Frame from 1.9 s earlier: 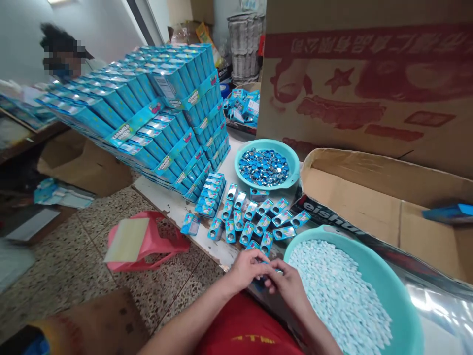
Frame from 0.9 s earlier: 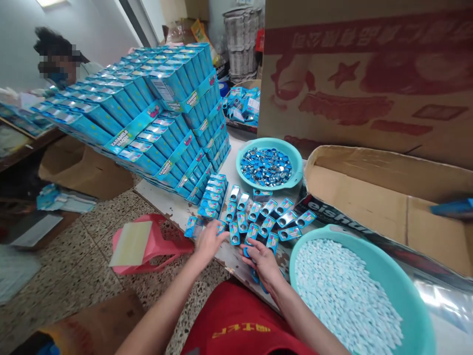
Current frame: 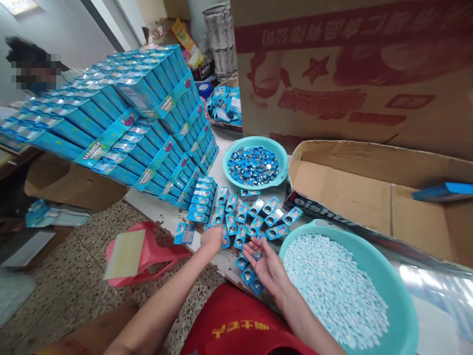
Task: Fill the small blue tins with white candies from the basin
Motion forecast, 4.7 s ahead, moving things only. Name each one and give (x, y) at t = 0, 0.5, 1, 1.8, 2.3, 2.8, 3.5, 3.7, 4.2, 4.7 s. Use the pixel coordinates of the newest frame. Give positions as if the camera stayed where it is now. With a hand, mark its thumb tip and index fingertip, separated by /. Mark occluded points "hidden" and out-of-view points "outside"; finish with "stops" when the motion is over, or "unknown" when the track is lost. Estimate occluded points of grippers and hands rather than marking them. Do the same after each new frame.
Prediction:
handful of blue metal caps: hidden hidden hidden (261, 171) (260, 230) (264, 240) (271, 262) (269, 264) (263, 268) (284, 293)
left hand: (223, 241)/(222, 232) (240, 248)/(245, 250) unknown
right hand: (261, 235)/(254, 239) (247, 244)/(245, 240) (266, 199)/(266, 195) (258, 158)/(256, 161) (262, 216)/(264, 216) (265, 228)/(267, 226) (270, 253)/(271, 247) (267, 256)/(268, 250) (261, 256)/(262, 252) (275, 277)/(273, 271)

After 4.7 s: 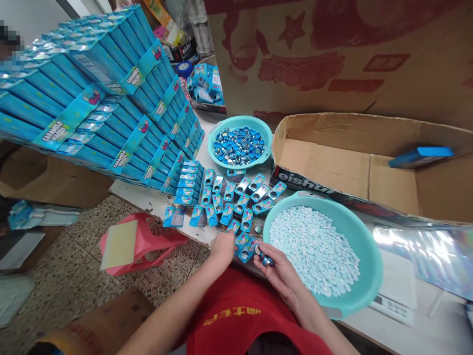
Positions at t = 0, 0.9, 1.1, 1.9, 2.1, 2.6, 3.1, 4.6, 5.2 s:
handful of blue metal caps: (265, 258) (256, 279) (259, 280) (267, 266) (261, 264) (256, 259) hidden (248, 232) (244, 221)
left hand: (233, 248)/(232, 237) (248, 273)/(253, 275) (242, 255)/(244, 256) (249, 246)/(252, 242) (251, 259)/(264, 251) (251, 255)/(251, 250) (243, 223)/(244, 216) (246, 231)/(247, 229) (226, 196)/(227, 189)
right hand: (258, 246)/(257, 242) (248, 266)/(251, 268) (252, 264)/(251, 263) (264, 260)/(258, 246) (255, 255)/(251, 247) (249, 244)/(245, 245) (257, 245)/(255, 242) (243, 218)/(238, 215) (239, 210)/(240, 208)

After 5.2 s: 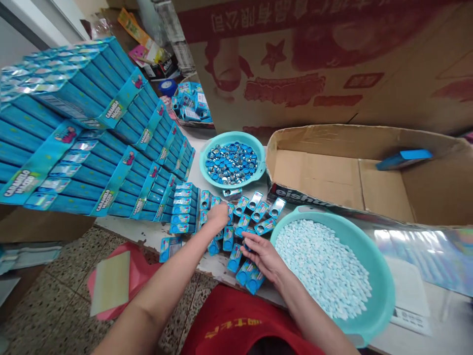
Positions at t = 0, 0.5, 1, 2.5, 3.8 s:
handful of blue metal caps: (250, 250) (243, 248) (237, 245) hidden hidden
left hand: (226, 219)/(226, 211) (237, 233)/(232, 230) (217, 233)/(216, 227) (204, 227)/(202, 216) (202, 229)/(201, 220)
right hand: (244, 239)/(244, 235) (237, 235)/(242, 236) (235, 234)/(236, 233) (242, 215)/(243, 211) (232, 159)/(232, 162)

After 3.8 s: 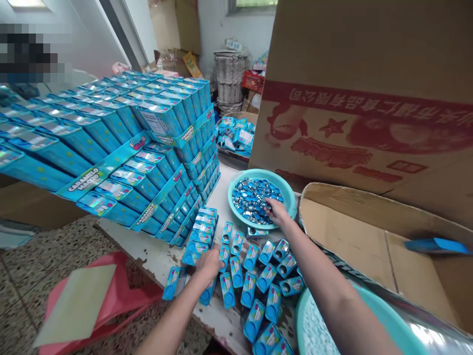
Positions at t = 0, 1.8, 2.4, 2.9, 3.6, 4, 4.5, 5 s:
handful of blue metal caps: (268, 207) (263, 277) (261, 281) (278, 276) (273, 258) (288, 267) (310, 281) (306, 296)
left hand: (219, 265)/(218, 253) (228, 236)/(226, 226) (235, 250)/(235, 244) (237, 247)/(237, 238) (261, 259)/(253, 254) (238, 247)/(237, 247) (250, 238)/(248, 232) (297, 281)/(290, 272)
right hand: (265, 196)/(263, 199) (261, 261)/(262, 269) (255, 262)/(254, 269) (278, 260)/(273, 266) (263, 249)/(259, 245) (255, 239)/(249, 241) (304, 261)/(293, 261) (297, 283)/(295, 283)

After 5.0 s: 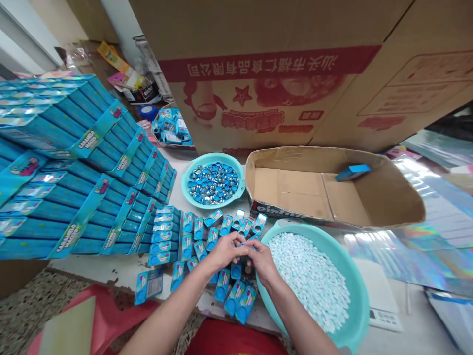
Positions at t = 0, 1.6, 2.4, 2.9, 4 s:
handful of blue metal caps: (251, 250) (270, 257) (285, 255) (273, 262) (260, 236)
left hand: (244, 242)/(241, 237) (241, 234)/(241, 224) (244, 245)/(245, 237) (257, 243)/(258, 240) (217, 282)/(221, 281)
right hand: (241, 244)/(244, 245) (267, 245)/(268, 249) (276, 247)/(275, 247) (266, 244)/(262, 245) (256, 227)/(258, 224)

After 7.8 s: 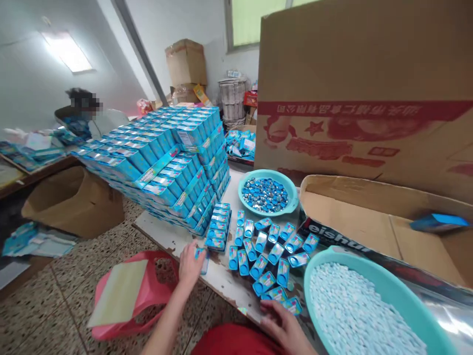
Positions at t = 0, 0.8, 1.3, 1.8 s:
small blue tin: (201, 258) (222, 262) (218, 240) (213, 244)
left hand: (201, 252)/(198, 243) (227, 260)/(217, 253) (219, 234)/(213, 226) (228, 211)/(230, 205)
right hand: (261, 319)/(257, 306) (273, 306)/(285, 281) unknown

